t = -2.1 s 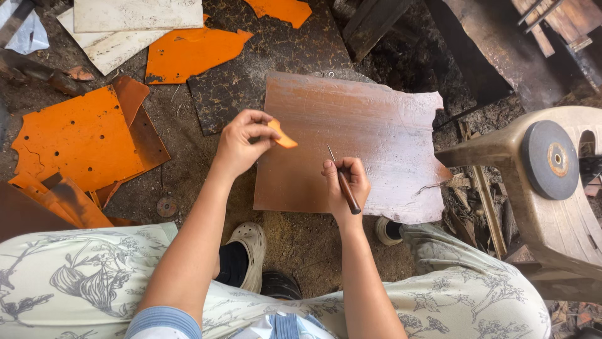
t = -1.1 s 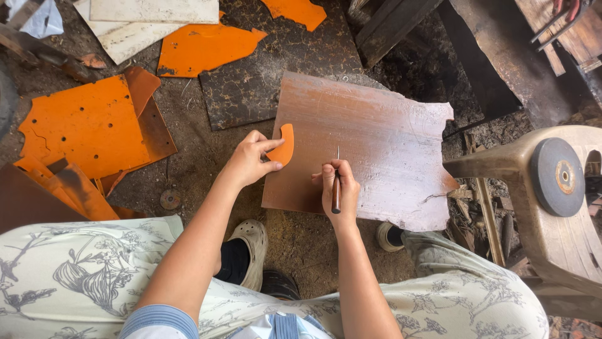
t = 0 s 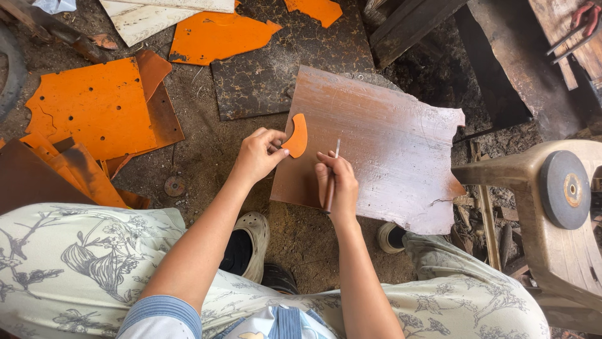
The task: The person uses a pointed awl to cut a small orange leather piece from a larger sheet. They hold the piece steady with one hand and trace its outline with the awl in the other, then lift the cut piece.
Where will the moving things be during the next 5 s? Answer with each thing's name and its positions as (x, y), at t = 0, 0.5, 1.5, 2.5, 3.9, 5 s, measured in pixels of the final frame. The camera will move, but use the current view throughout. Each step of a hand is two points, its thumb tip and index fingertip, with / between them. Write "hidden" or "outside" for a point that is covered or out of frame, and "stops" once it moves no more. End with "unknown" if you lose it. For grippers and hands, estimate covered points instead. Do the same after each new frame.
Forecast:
awl with dark wooden handle: (332, 184) (304, 190) (372, 161) (339, 126) (335, 173) (296, 191)
left hand: (287, 153)/(285, 137) (288, 152)/(287, 142) (292, 139)/(294, 116) (295, 158)/(295, 129) (293, 160)/(295, 127) (284, 144)/(290, 139)
right hand: (317, 163)/(322, 160) (295, 171)/(296, 164) (350, 149)/(358, 153) (326, 107)/(328, 120) (329, 155)/(331, 168) (283, 168)/(287, 180)

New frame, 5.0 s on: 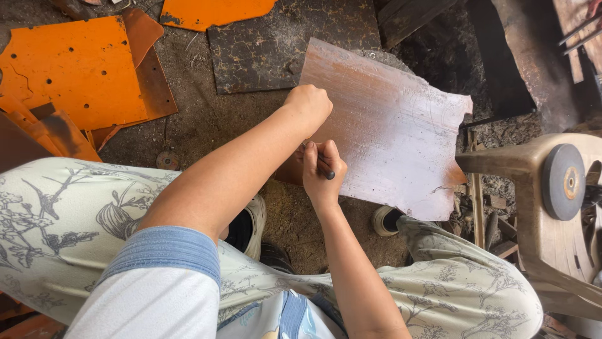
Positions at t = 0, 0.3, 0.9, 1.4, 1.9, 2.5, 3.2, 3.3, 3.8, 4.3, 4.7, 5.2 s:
awl with dark wooden handle: (322, 167) (338, 166) (374, 99) (328, 91) (315, 59) (358, 91) (368, 99) (366, 99) (353, 105) (345, 104) (362, 93) (320, 103)
left hand: (305, 120)/(311, 114) (304, 122)/(309, 114) (306, 147)/(312, 129) (331, 159)/(317, 135) (329, 161)/(311, 132) (307, 127)/(310, 115) (311, 132)/(312, 117) (310, 132)/(311, 117) (304, 133)/(307, 120) (302, 135)/(305, 127) (308, 133)/(305, 121) (309, 144)/(308, 128)
right hand: (311, 142)/(313, 155) (329, 146)/(334, 160) (354, 84)/(363, 98) (309, 87)/(324, 98) (296, 62)/(316, 66) (347, 83)/(345, 84) (358, 96)/(358, 91) (360, 94)/(361, 87) (341, 92)/(346, 104) (329, 93)/(340, 104) (347, 81)/(351, 93) (303, 92)/(317, 102)

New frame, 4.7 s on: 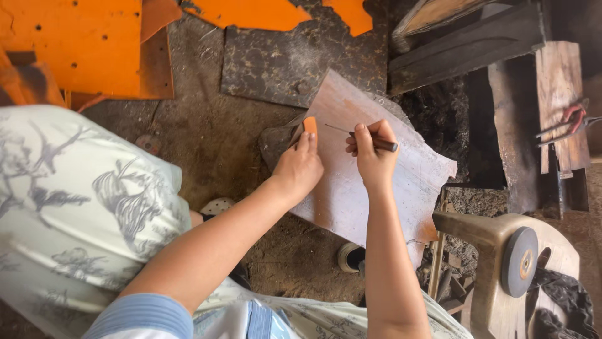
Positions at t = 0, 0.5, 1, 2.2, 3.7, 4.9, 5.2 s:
small curved orange piece: (309, 128) (302, 131) (304, 131) (304, 130) (369, 165) stops
awl with dark wooden handle: (371, 140) (329, 139) (325, 138) (323, 118) (510, 207) (498, 203) (495, 200)
left hand: (307, 161)/(307, 149) (306, 171)/(308, 155) (310, 172)/(311, 157) (307, 166)/(310, 149) (369, 145)/(357, 131) (316, 132)/(329, 89) (319, 149)/(334, 114)
right hand: (359, 125)/(360, 137) (315, 124)/(326, 137) (315, 127)/(322, 136) (309, 106)/(320, 117) (530, 203)/(510, 195) (520, 201)/(500, 198) (515, 197)/(496, 195)

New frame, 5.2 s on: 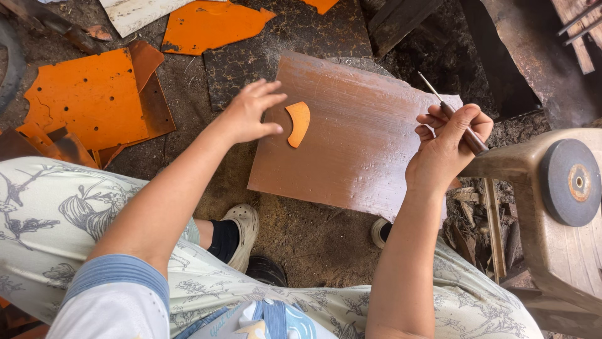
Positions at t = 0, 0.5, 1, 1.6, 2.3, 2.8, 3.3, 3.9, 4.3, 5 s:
small curved orange piece: (299, 123) (302, 124) (300, 125) (297, 115) (294, 111) (293, 111) (292, 113) (295, 115) (298, 115) (293, 135)
awl with dark wooden handle: (457, 121) (453, 119) (449, 122) (376, 103) (311, 76) (312, 77) (330, 80) (340, 111) (327, 159) (308, 158)
left hand: (282, 133)/(285, 94) (291, 154)/(302, 106) (275, 109)/(276, 81) (290, 135)/(297, 125) (282, 139)/(293, 124) (279, 139)/(291, 124) (278, 139)/(291, 124) (290, 147)/(294, 123) (293, 146)/(296, 121) (289, 123)/(293, 120)
right hand: (473, 109)/(460, 115) (468, 107)/(455, 113) (468, 106)/(451, 115) (377, 87)/(373, 99) (300, 65)/(312, 79) (300, 67)/(312, 80) (319, 69)/(331, 82) (332, 98)/(344, 114) (324, 143)/(330, 162) (301, 144)/(310, 163)

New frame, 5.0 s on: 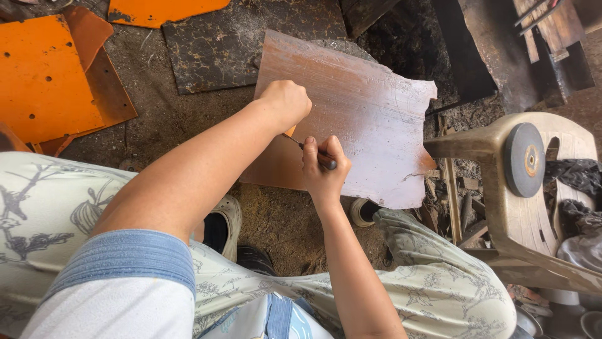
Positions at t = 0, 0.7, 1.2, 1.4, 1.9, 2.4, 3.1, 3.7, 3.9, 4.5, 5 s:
small curved orange piece: (291, 128) (291, 132) (293, 131) (293, 129) (298, 121) (297, 121) (288, 99) (286, 106) (286, 106) (286, 99) (293, 104)
awl with dark wooden handle: (316, 153) (316, 149) (319, 139) (322, 140) (349, 142) (330, 149) (365, 112) (300, 98) (296, 99) (296, 94) (358, 113)
left hand: (286, 116)/(290, 112) (286, 118)/(289, 114) (283, 120)/(285, 115) (283, 114)/(287, 112) (285, 113)/(288, 112) (283, 113)/(288, 111) (303, 131)/(303, 126) (307, 139)/(308, 121) (307, 136)/(309, 122) (296, 141)/(296, 137) (297, 133)/(294, 103)
right hand: (310, 139)/(319, 158) (308, 133)/(319, 152) (310, 124)/(324, 140) (314, 126)/(329, 141) (340, 125)/(349, 143) (324, 132)/(339, 152) (359, 98)/(364, 114) (288, 90)/(303, 100) (283, 90)/(299, 99) (285, 92)/(299, 95) (354, 101)/(363, 118)

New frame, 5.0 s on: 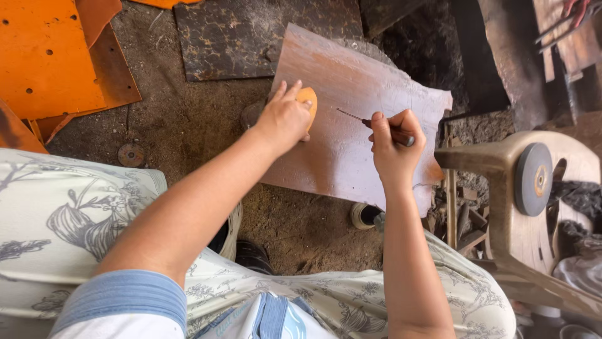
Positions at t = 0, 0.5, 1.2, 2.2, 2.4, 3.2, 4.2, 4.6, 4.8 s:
small curved orange piece: (309, 105) (315, 105) (321, 108) (310, 108) (311, 110) (308, 110) (307, 99) stops
awl with dark wooden handle: (382, 128) (369, 137) (400, 131) (333, 112) (336, 121) (332, 137) (339, 74) (337, 70) (335, 71)
left hand: (310, 137)/(309, 105) (308, 139)/(309, 113) (315, 141)/(316, 107) (307, 142)/(312, 67) (307, 141)/(317, 77) (307, 105)/(306, 101) (308, 129)/(309, 112) stops
right hand: (379, 114)/(386, 133) (358, 119)/(365, 136) (401, 118)/(400, 131) (326, 98)/(341, 115) (328, 106)/(341, 121) (325, 121)/(338, 139) (329, 62)/(340, 78) (323, 57)/(337, 73) (322, 58)/(336, 73)

